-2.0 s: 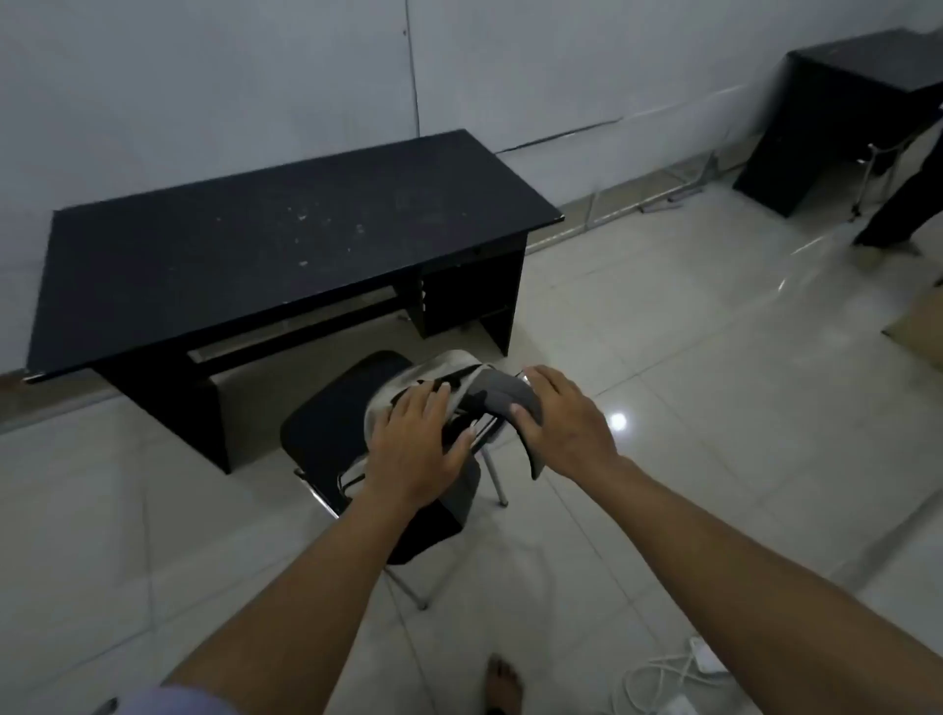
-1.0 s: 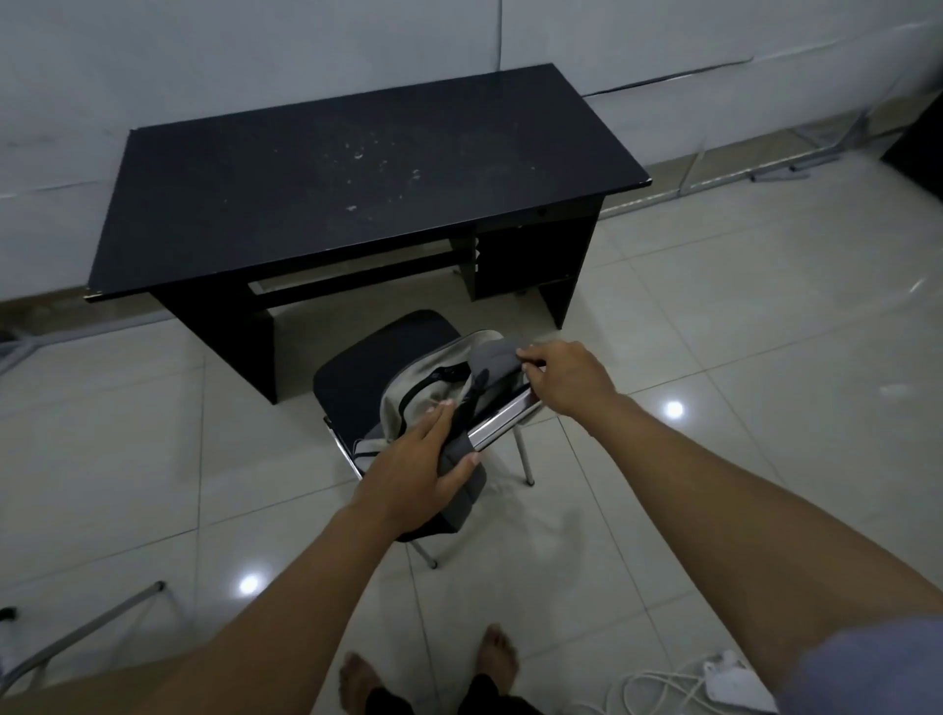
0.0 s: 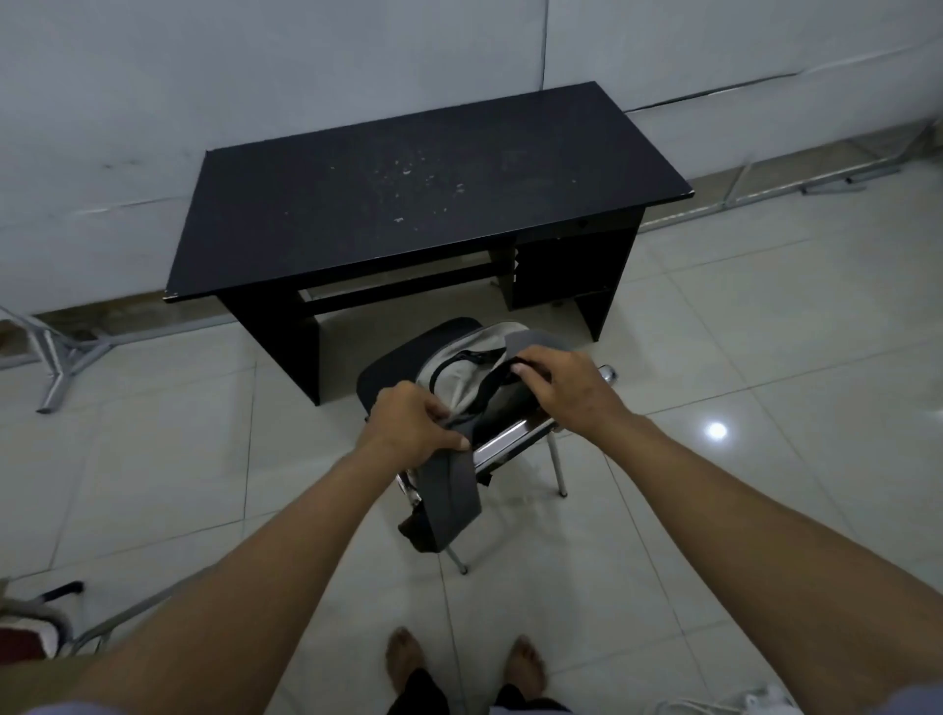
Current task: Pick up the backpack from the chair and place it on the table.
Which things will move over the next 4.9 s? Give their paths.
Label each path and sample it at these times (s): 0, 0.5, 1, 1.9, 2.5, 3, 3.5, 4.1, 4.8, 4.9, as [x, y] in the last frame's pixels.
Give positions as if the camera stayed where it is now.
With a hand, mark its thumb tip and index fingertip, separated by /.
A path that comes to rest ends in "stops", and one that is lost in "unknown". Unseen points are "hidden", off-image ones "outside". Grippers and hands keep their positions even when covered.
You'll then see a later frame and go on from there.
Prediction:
gray printed backpack: [469, 401] [461, 381] [448, 389] [461, 390] [473, 418] [477, 384] [514, 277] [592, 232] [680, 152] [677, 143]
left hand: [465, 447]/[447, 422] [470, 368]/[443, 378] [461, 339]/[461, 336] [463, 350]/[450, 377] [480, 393]/[468, 412] [472, 356]/[454, 367] [485, 214]/[472, 236] [543, 125]/[528, 149] [591, 62]/[576, 86] [589, 54]/[574, 77]
right hand: [515, 367]/[508, 366] [513, 319]/[505, 318] [523, 330]/[514, 332] [499, 363]/[553, 335] [506, 368]/[547, 348] [520, 347]/[560, 329] [590, 249]/[642, 205] [730, 201]/[807, 159] [819, 102]/[872, 59] [805, 90]/[852, 51]

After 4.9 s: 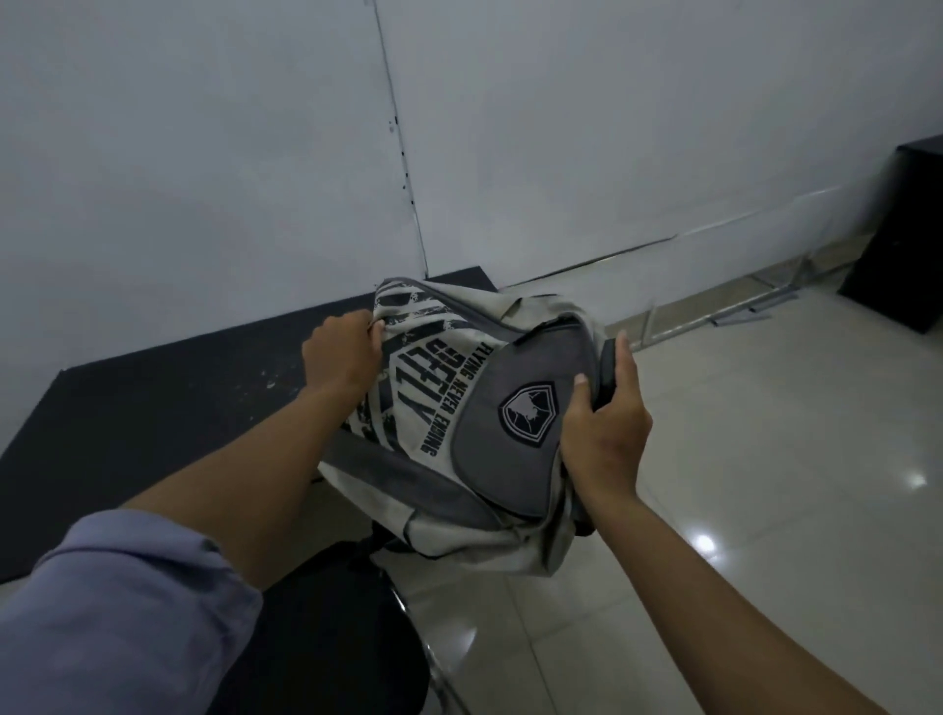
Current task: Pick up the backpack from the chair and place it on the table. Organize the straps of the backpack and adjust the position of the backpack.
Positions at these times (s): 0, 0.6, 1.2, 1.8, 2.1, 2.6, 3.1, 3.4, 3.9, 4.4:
gray printed backpack: [471, 417] [467, 290] [431, 260] [430, 279] [432, 275] [434, 268] [429, 282] [430, 287] [436, 274] [432, 285]
left hand: [373, 318]/[366, 338] [394, 233]/[385, 248] [406, 206]/[399, 217] [421, 232]/[420, 235] [413, 249]/[406, 240] [358, 285]/[345, 290] [340, 301]/[344, 322] [356, 309]/[351, 320] [362, 291]/[355, 297] [352, 270]/[368, 290]
right hand: [584, 375]/[623, 333] [539, 250]/[566, 221] [482, 252]/[501, 238] [462, 303]/[491, 292] [458, 298]/[488, 274] [401, 280]/[410, 262] [357, 308]/[376, 269] [383, 302]/[375, 280] [397, 260]/[393, 243] [380, 286]/[381, 271]

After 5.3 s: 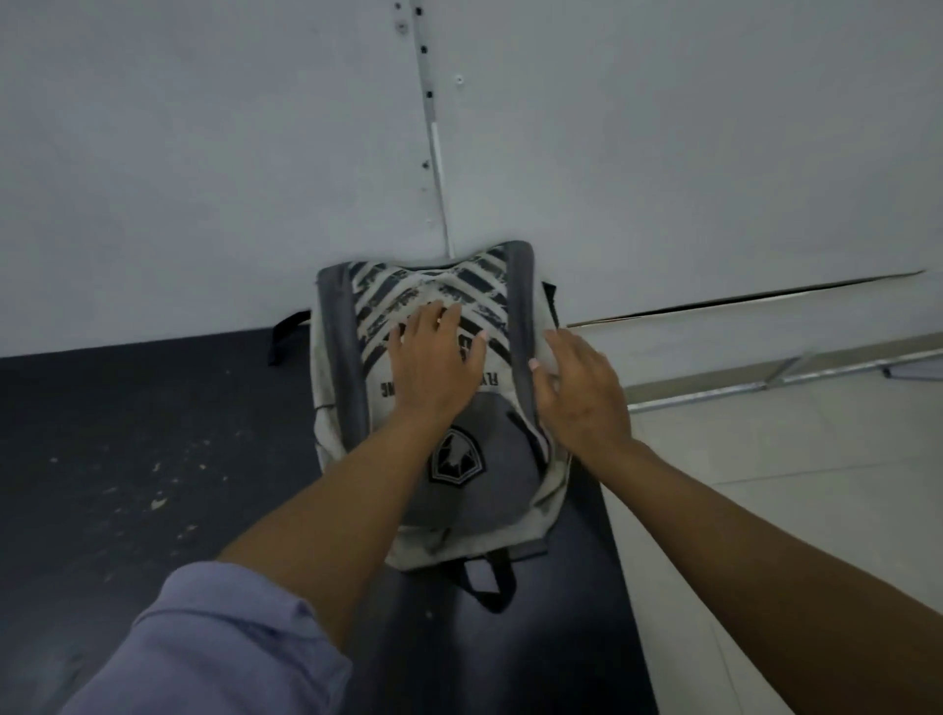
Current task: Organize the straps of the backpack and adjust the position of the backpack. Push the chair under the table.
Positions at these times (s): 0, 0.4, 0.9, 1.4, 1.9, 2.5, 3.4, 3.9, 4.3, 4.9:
gray printed backpack: [439, 405] [428, 398] [412, 413] [407, 430] [410, 430] [430, 411] [442, 400] [443, 401] [435, 413] [438, 418]
left hand: [478, 336]/[453, 313] [552, 330]/[517, 293] [547, 316]/[500, 261] [497, 312]/[472, 266] [513, 306]/[479, 260] [471, 344]/[439, 334] [378, 480]/[370, 477] [362, 483]/[358, 454] [371, 531]/[344, 479] outside
right hand: [538, 364]/[551, 334] [596, 358]/[607, 335] [580, 327]/[575, 324] [537, 316]/[547, 326] [519, 291]/[498, 309] [534, 302]/[527, 306] [512, 450]/[517, 445] [521, 458]/[524, 420] [484, 516]/[492, 465] outside

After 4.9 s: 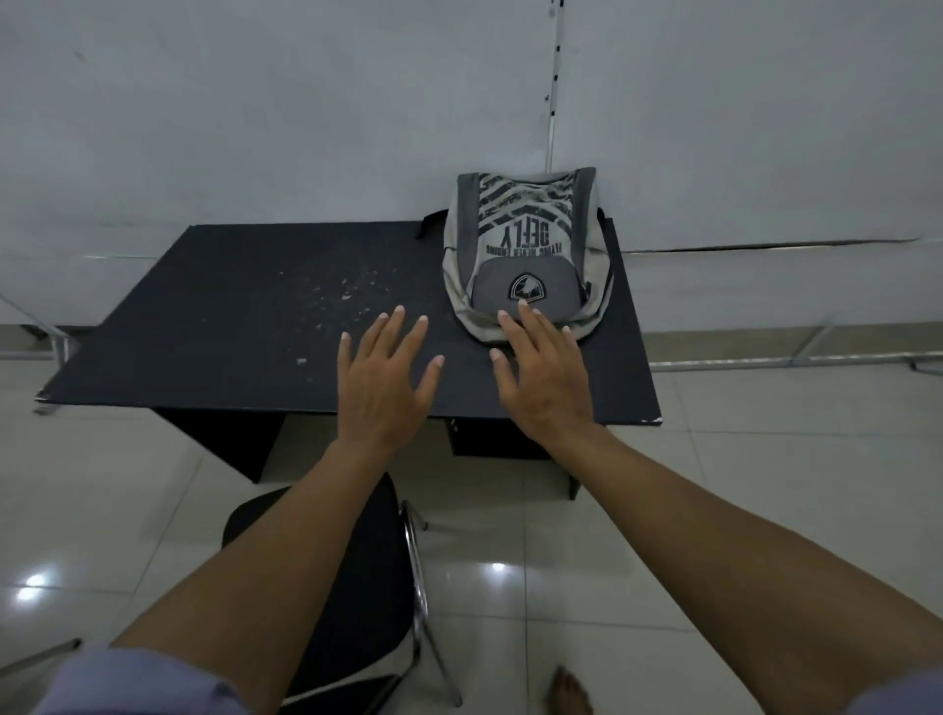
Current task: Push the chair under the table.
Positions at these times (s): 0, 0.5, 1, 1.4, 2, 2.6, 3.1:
black chair with chrome frame: [358, 582] [358, 582] [358, 582] [358, 582] [358, 582] [358, 582] [366, 464]
left hand: [437, 361]/[419, 320] [224, 575]/[210, 510] outside outside outside [106, 639]/[130, 603] [161, 510]/[188, 484]
right hand: [499, 355]/[507, 316] [305, 561]/[330, 495] outside/[206, 710] outside outside [232, 631]/[235, 612] [273, 506]/[274, 493]

